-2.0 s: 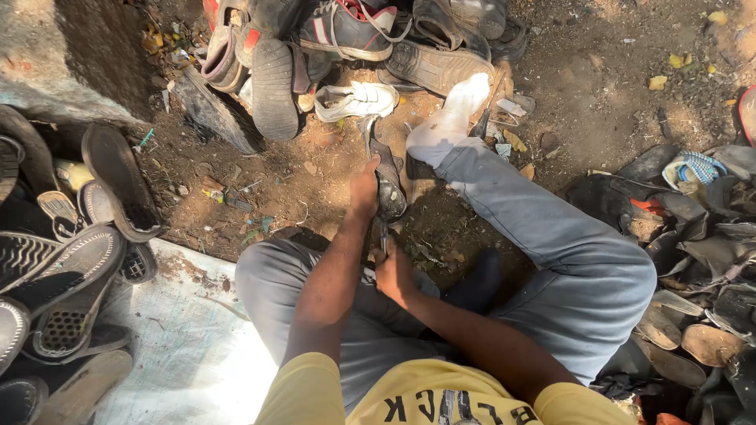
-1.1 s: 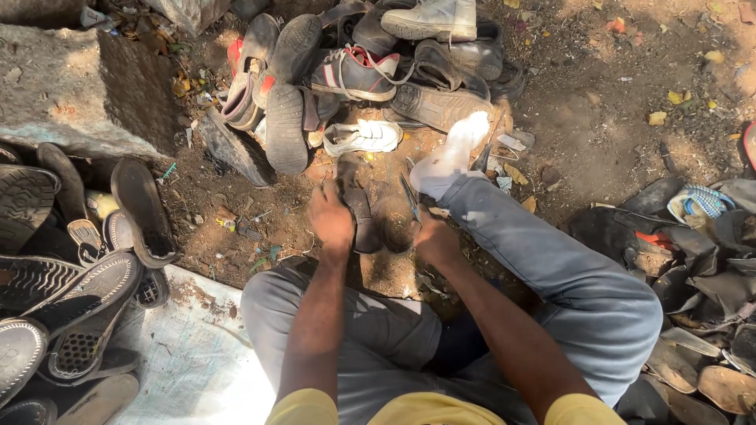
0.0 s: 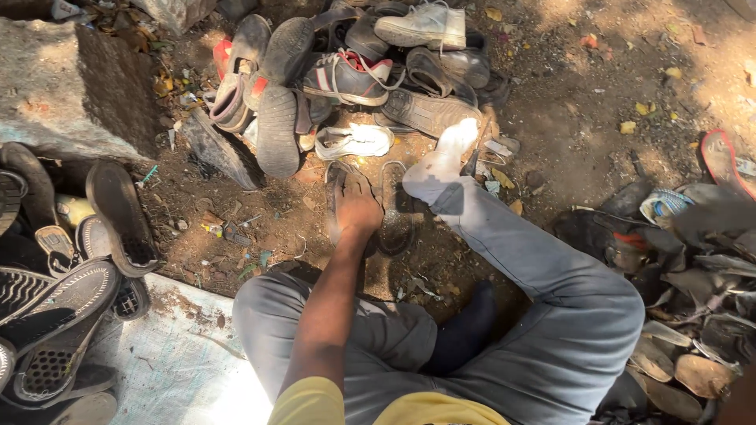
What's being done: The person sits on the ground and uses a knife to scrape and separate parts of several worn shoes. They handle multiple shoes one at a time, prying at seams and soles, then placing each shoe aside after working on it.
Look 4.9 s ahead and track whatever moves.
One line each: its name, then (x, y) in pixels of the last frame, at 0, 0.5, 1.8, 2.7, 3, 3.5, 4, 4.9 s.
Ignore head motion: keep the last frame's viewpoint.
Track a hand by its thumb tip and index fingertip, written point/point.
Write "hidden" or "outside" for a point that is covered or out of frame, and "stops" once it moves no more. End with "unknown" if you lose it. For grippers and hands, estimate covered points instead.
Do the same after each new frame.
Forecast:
knife: (391, 171) (407, 203) (386, 222) (416, 263) (417, 255) (435, 228) (443, 229) (437, 220)
dark leather shoe upper: (343, 189) (344, 187) (360, 207) (351, 208) outside hidden hidden hidden
brown shoe sole: (395, 210) (395, 210) (395, 210) (395, 210) (395, 210) (396, 207) (280, 226) hidden
grey-brown shoe with ribbed sole: (278, 131) (278, 131) (278, 131) (278, 131) (278, 131) (278, 131) (278, 131) (361, 197)
left hand: (375, 196)/(360, 177) (372, 189)/(358, 185) (363, 192)/(359, 193) (324, 184)/(326, 184) (751, 327)/outside (382, 230)/(360, 236) (233, 256)/(240, 254) (343, 204)/(351, 194)
right hand: (576, 217)/(578, 212) (417, 227)/(415, 217) (395, 239)/(396, 222) (433, 289)/(430, 264) (426, 277)/(427, 258) (440, 251)/(443, 234) (446, 252)/(447, 234) (437, 241)/(437, 224)

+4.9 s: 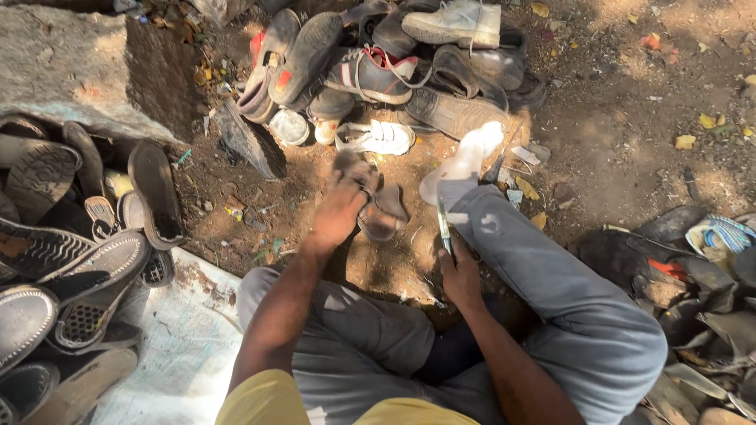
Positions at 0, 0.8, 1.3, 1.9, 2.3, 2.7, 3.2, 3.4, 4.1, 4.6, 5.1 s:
knife: (445, 230) (436, 228) (434, 238) (419, 213) (421, 228) (415, 236) (408, 231) (411, 238) (418, 214) (398, 192) (393, 214)
grey-brown shoe with ribbed sole: (372, 198) (379, 220) (381, 217) (380, 218) (377, 220) (381, 217) (383, 217) (380, 216) (382, 209) stops
left hand: (353, 204)/(362, 195) (407, 228)/(408, 203) (404, 210)/(400, 194) (404, 209)/(403, 199) (404, 207)/(404, 198) (400, 207)/(399, 200) (397, 202)/(396, 197) (381, 186)/(382, 184) (387, 182)/(379, 175) (380, 179)/(377, 176) (373, 180)/(371, 172)
right hand: (442, 252)/(445, 233) (432, 253)/(441, 235) (437, 257)/(442, 241) (423, 230)/(427, 215) (429, 245)/(433, 231) (419, 254)/(425, 238) (410, 244)/(412, 233) (418, 263)/(421, 251) (423, 236)/(427, 223) (402, 217)/(409, 199) (398, 235)/(403, 215)

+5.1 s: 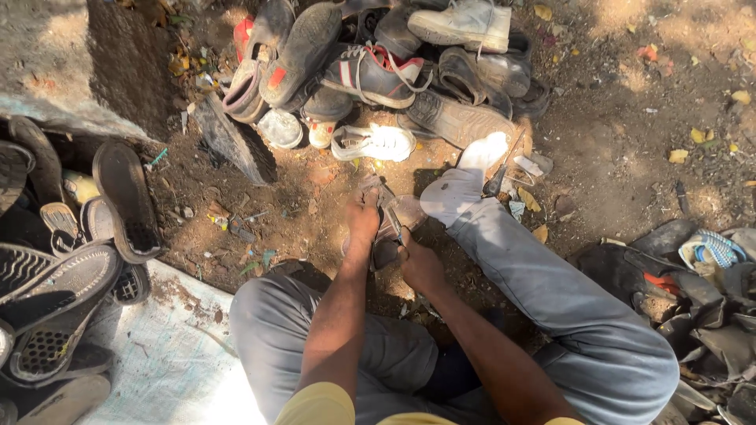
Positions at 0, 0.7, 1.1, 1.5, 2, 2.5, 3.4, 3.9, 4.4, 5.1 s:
knife: (396, 226) (392, 223) (402, 236) (411, 244) (424, 239) (412, 237) (402, 276) (397, 226) (392, 239) (385, 234)
grey-brown shoe with ribbed sole: (382, 224) (381, 221) (384, 231) (393, 231) (402, 214) (399, 220) (395, 227) (388, 221) stops
left hand: (374, 189)/(372, 181) (364, 190)/(366, 190) (364, 189)/(363, 184) (397, 265)/(382, 215) (402, 226)/(386, 220) (400, 231)/(389, 218) (371, 211)/(359, 200) (369, 218)/(352, 200) (377, 217)/(371, 208) (370, 216)/(360, 206)
right hand: (401, 248)/(405, 226) (395, 240)/(398, 220) (407, 257)/(413, 240) (417, 265)/(420, 249) (431, 262)/(432, 250) (418, 260)/(420, 243) (415, 300)/(414, 272) (407, 246)/(411, 230) (397, 263)/(400, 238) (385, 244)/(389, 228)

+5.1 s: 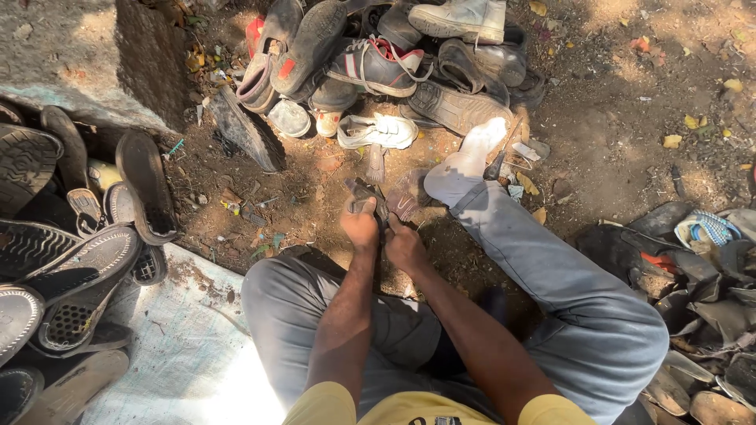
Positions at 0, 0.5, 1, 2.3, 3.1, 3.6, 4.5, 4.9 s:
knife: (386, 218) (386, 216) (381, 269) (454, 241) (445, 250) (441, 243) (419, 217) (410, 222)
grey-brown shoe with ribbed sole: (390, 204) (392, 201) (404, 221) (415, 200) (322, 193) hidden hidden hidden
small white sneaker: (377, 131) (377, 131) (377, 131) (377, 131) (377, 131) (381, 163) (384, 197) (384, 194)
left hand: (372, 201)/(363, 192) (366, 193)/(359, 190) (324, 188)/(317, 190) (422, 226)/(396, 202) (330, 165)/(320, 155) (370, 182)/(367, 177) (400, 193)/(386, 185) (400, 192)/(390, 183)
right hand: (387, 228)/(390, 214) (392, 232)/(394, 213) (394, 299)/(394, 276) (459, 265)/(460, 247) (450, 269)/(454, 249) (447, 268)/(450, 252) (423, 233)/(428, 220) (413, 241)/(418, 226)

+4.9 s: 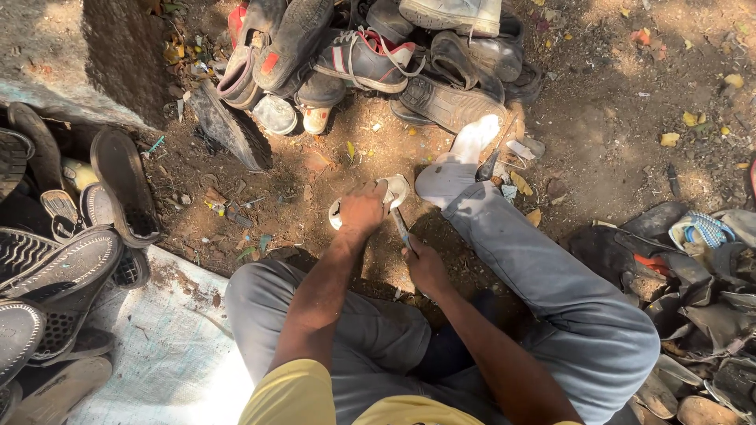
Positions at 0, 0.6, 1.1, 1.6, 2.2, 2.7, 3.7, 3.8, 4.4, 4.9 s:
knife: (402, 229) (401, 218) (406, 206) (406, 213) (403, 237) (397, 247) (397, 263) (395, 275) (402, 264) (419, 263)
small white sneaker: (376, 199) (377, 198) (383, 206) (387, 206) (390, 208) (390, 213) (390, 201) (389, 199) (390, 195) (401, 197)
left hand: (391, 198)/(382, 188) (381, 197)/(380, 192) (393, 192)/(379, 185) (399, 201)/(387, 189) (398, 192)/(384, 189) (395, 195)/(380, 196) (389, 176)/(366, 175) (388, 174)/(370, 177) (410, 208)/(379, 189) (409, 228)/(405, 223)
right hand: (405, 249)/(410, 233) (405, 237)/(407, 222) (409, 218)/(409, 206) (414, 231)/(415, 219) (403, 251)/(408, 236) (398, 260)/(400, 246) (396, 279)/(394, 271) (398, 297)/(400, 276) (403, 281)/(408, 262) (419, 283)/(424, 262)

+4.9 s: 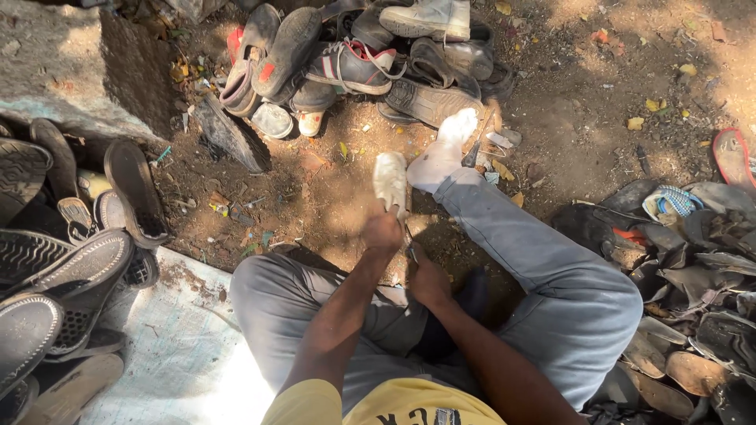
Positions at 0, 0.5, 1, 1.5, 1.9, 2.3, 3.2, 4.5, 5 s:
knife: (410, 246) (414, 234) (411, 210) (409, 225) (411, 224) (403, 236) (382, 160) (386, 193) (389, 202)
small white sneaker: (390, 187) (396, 185) (396, 181) (398, 178) (408, 175) (388, 186) (377, 180) (375, 193) (373, 198)
left hand: (399, 215)/(395, 211) (403, 201)/(399, 199) (400, 199)/(398, 194) (400, 198)/(399, 189) (399, 195)/(403, 188) (371, 204)/(382, 204) (368, 163)/(347, 159) (359, 180)/(345, 178) (353, 191)/(340, 187)
right hand: (412, 264)/(415, 245) (416, 249)/(419, 232) (412, 223)/(417, 207) (406, 229)/(410, 222) (405, 235)/(411, 225) (402, 249)/(408, 227) (388, 179)/(391, 162) (396, 213)/(394, 193) (403, 222)/(399, 202)

